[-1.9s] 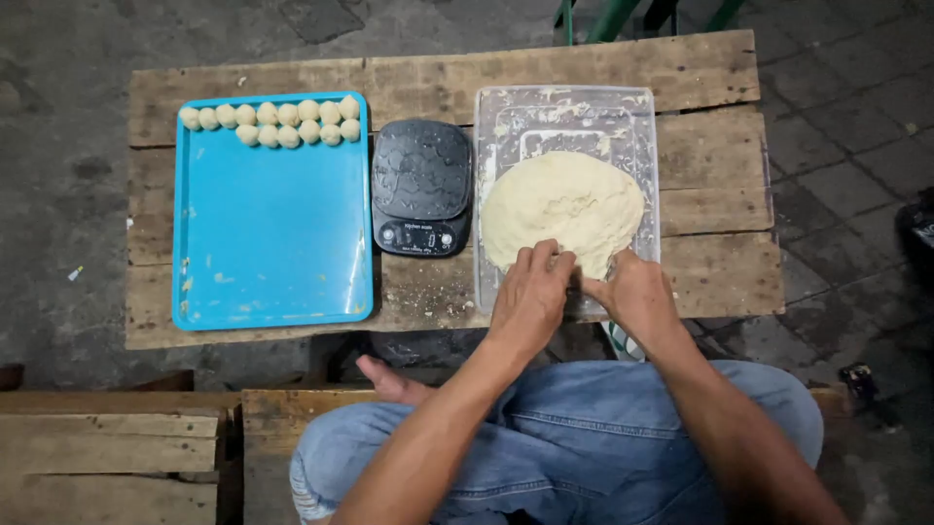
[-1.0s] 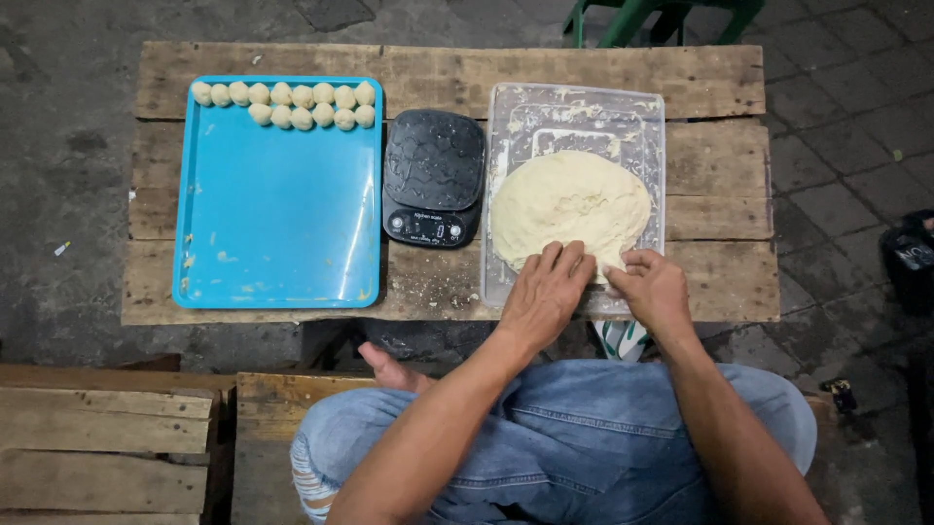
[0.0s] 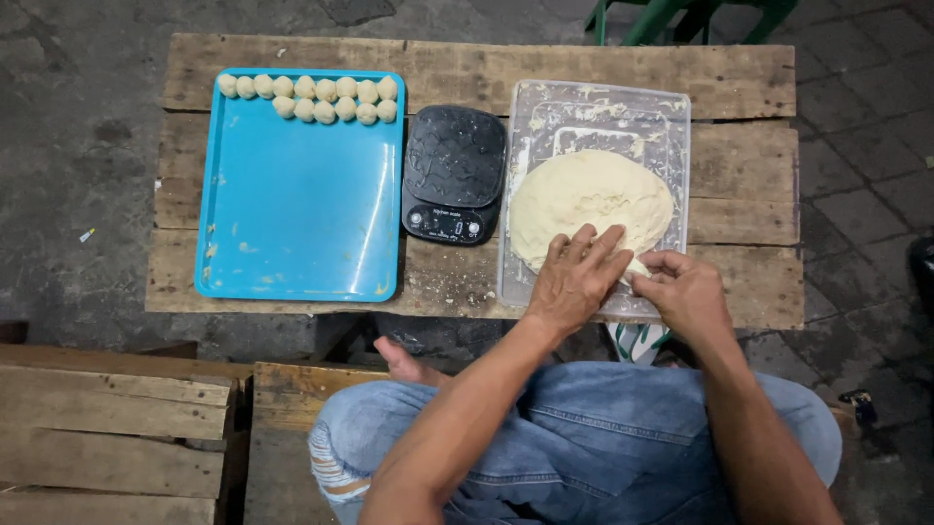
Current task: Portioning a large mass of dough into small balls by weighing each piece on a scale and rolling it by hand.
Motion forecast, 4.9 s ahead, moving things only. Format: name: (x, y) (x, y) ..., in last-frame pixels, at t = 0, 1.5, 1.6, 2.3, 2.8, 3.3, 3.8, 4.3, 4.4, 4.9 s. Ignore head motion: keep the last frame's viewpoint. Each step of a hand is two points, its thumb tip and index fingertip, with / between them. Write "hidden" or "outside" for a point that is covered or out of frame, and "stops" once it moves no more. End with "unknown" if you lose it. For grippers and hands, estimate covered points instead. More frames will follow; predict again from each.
small dough portion: (638, 268) (616, 230) (613, 229) (596, 225) (480, 155) (453, 152) stops
left hand: (617, 266)/(622, 259) (615, 246)/(619, 219) (613, 239)/(614, 217) (613, 230)/(596, 204) (491, 164)/(487, 153) (462, 169)/(433, 132) (588, 313)/(584, 318) (577, 296)/(575, 306) (577, 297)/(573, 305) (576, 298)/(570, 297)
right hand: (625, 284)/(639, 261) (677, 246)/(632, 225) (664, 250)/(634, 226) (629, 262)/(621, 232) (649, 234)/(643, 229) (653, 233)/(647, 228) (650, 146)/(655, 143) (603, 122)/(606, 125) (604, 122)/(604, 121) (537, 131)/(536, 128)

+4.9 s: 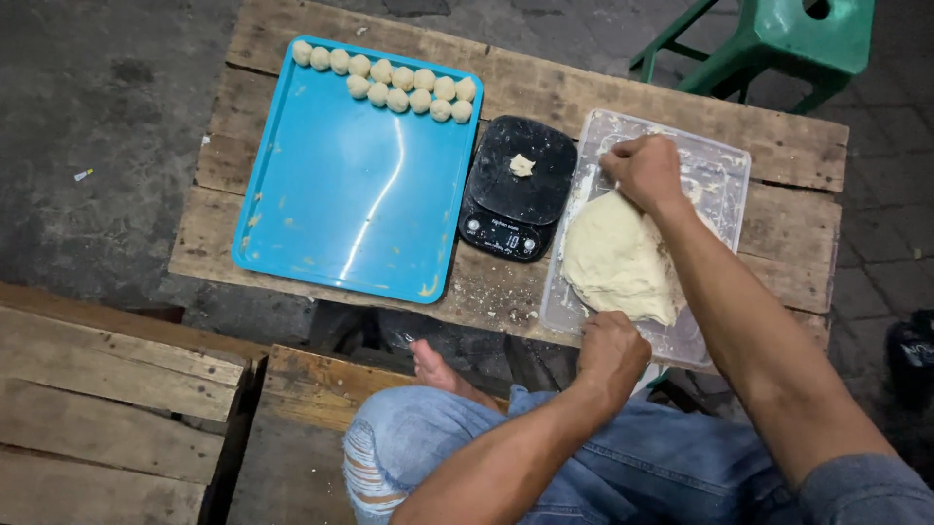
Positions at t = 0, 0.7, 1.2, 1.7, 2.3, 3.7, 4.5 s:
left hand: (622, 334)/(614, 332) (616, 328)/(613, 332) (616, 332)/(616, 340) (619, 335)/(616, 341) (614, 331)/(614, 339) (606, 338)/(609, 345) (664, 298)/(666, 285)
right hand: (608, 161)/(606, 158) (573, 207)/(578, 189) (638, 172)/(639, 163) (629, 182)/(630, 173) (704, 206)/(708, 198) (734, 288)/(741, 285) (678, 288)/(673, 283)

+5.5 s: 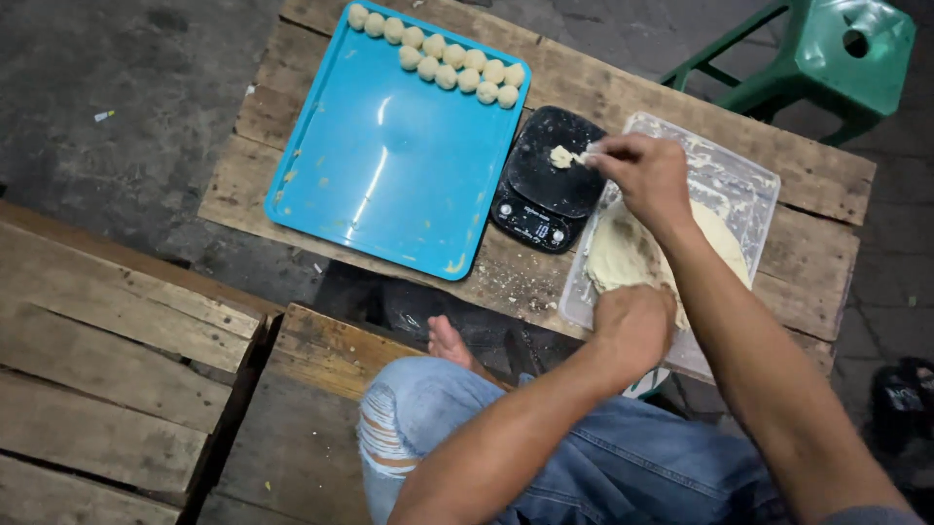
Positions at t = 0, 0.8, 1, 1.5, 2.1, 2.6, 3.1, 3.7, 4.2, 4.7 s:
left hand: (663, 308)/(656, 312) (652, 309)/(660, 322) (654, 308)/(654, 315) (640, 297)/(643, 296) (670, 295)/(671, 290) (705, 299)/(717, 281) (672, 297)/(684, 288) (666, 314)/(659, 316) (666, 309)/(658, 315) (646, 298)/(654, 308)
right hand: (588, 160)/(595, 144) (692, 289)/(698, 281) (703, 302)/(709, 303) (669, 318)/(687, 300) (664, 299)/(678, 286) (697, 284)/(706, 274) (726, 285)/(725, 274) (573, 172)/(574, 152) (595, 166)/(605, 136) (715, 307)/(719, 302)

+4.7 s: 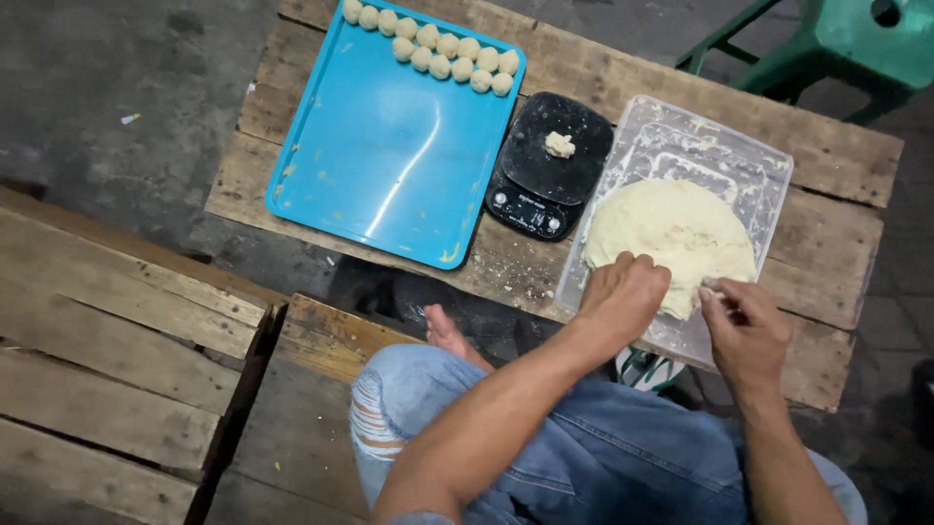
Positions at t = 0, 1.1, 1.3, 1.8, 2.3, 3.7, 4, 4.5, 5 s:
small dough portion: (559, 144) (559, 144) (559, 144) (559, 144) (559, 144) (563, 144) (547, 141) (550, 134) (541, 130)
left hand: (636, 283)/(645, 293) (641, 280)/(636, 277) (650, 287)/(640, 280) (585, 132)/(585, 119) (564, 145)/(556, 131) (588, 152)/(566, 139) (550, 136)/(552, 134) (562, 140)/(555, 127) (552, 131)/(550, 117)
right hand: (707, 291)/(712, 286) (665, 287)/(679, 268) (667, 281)/(682, 264) (681, 276)/(690, 265) (686, 275)/(694, 264) (698, 273)/(705, 263) (702, 273)/(708, 259) (691, 273)/(696, 262) (692, 273)/(697, 261)

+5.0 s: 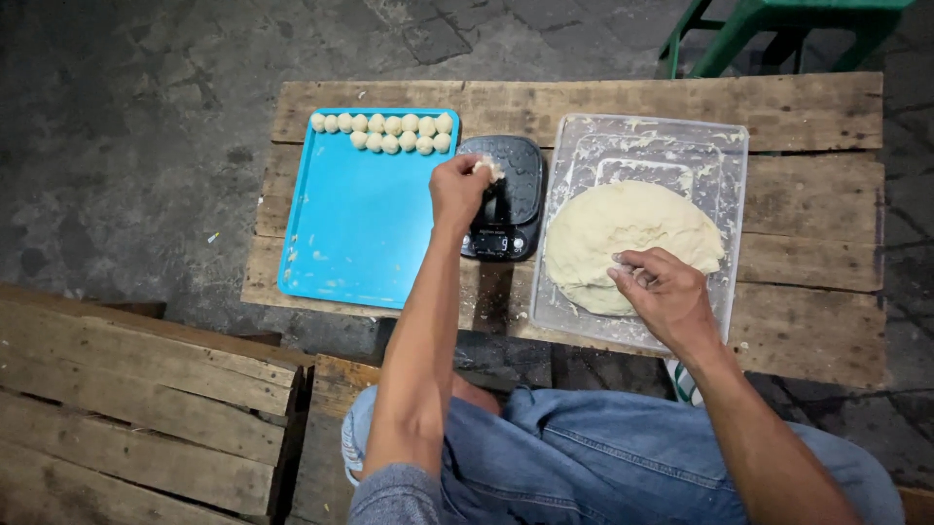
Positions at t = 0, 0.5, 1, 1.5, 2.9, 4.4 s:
small dough portion: (489, 169) (604, 254) (625, 255) (628, 260) (633, 256) (632, 253)
left hand: (484, 171)/(483, 160) (602, 265)/(596, 239) (609, 255)/(605, 239) (622, 274)/(612, 245) (620, 258)/(617, 240) (614, 266)/(615, 251)
right hand: (616, 272)/(619, 260) (626, 266)/(628, 248) (635, 260)/(642, 254) (641, 266)/(645, 257) (642, 257)/(633, 265) (640, 263)/(645, 253)

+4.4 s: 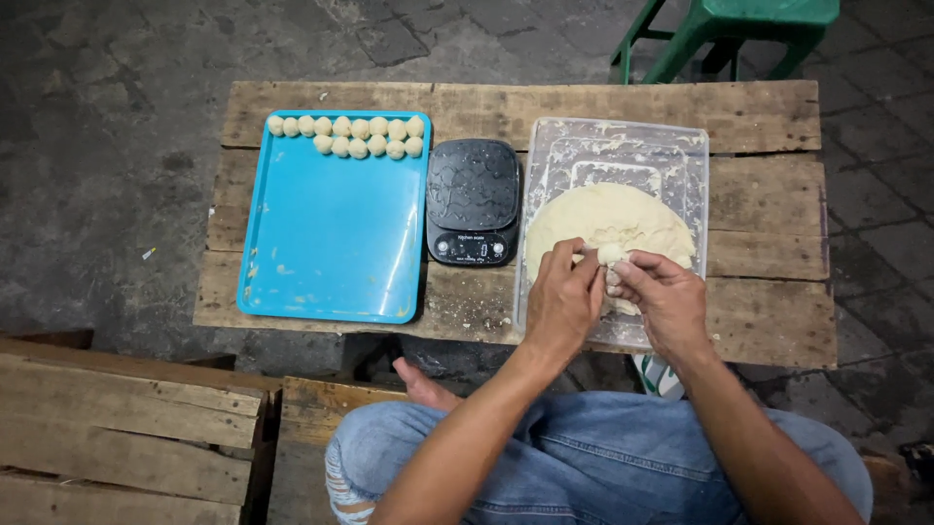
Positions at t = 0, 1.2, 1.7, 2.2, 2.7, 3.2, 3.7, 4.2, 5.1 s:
small dough portion: (611, 257) (633, 264) hidden hidden hidden hidden hidden (561, 285) (443, 192)
left hand: (602, 272)/(601, 257) (594, 254)/(568, 223) (570, 233)/(623, 232) (528, 229)/(580, 196) (550, 247)/(590, 232) (564, 224)/(594, 223) (527, 232)/(583, 202) (543, 230)/(576, 213) (462, 196)/(450, 180)
right hand: (623, 267)/(627, 257) (638, 268)/(644, 248) (563, 266)/(564, 214) (515, 338)/(505, 281) (555, 268)/(542, 216) (537, 300)/(534, 259) (515, 294)/(506, 239) (607, 252)/(581, 208) (670, 275)/(671, 257)

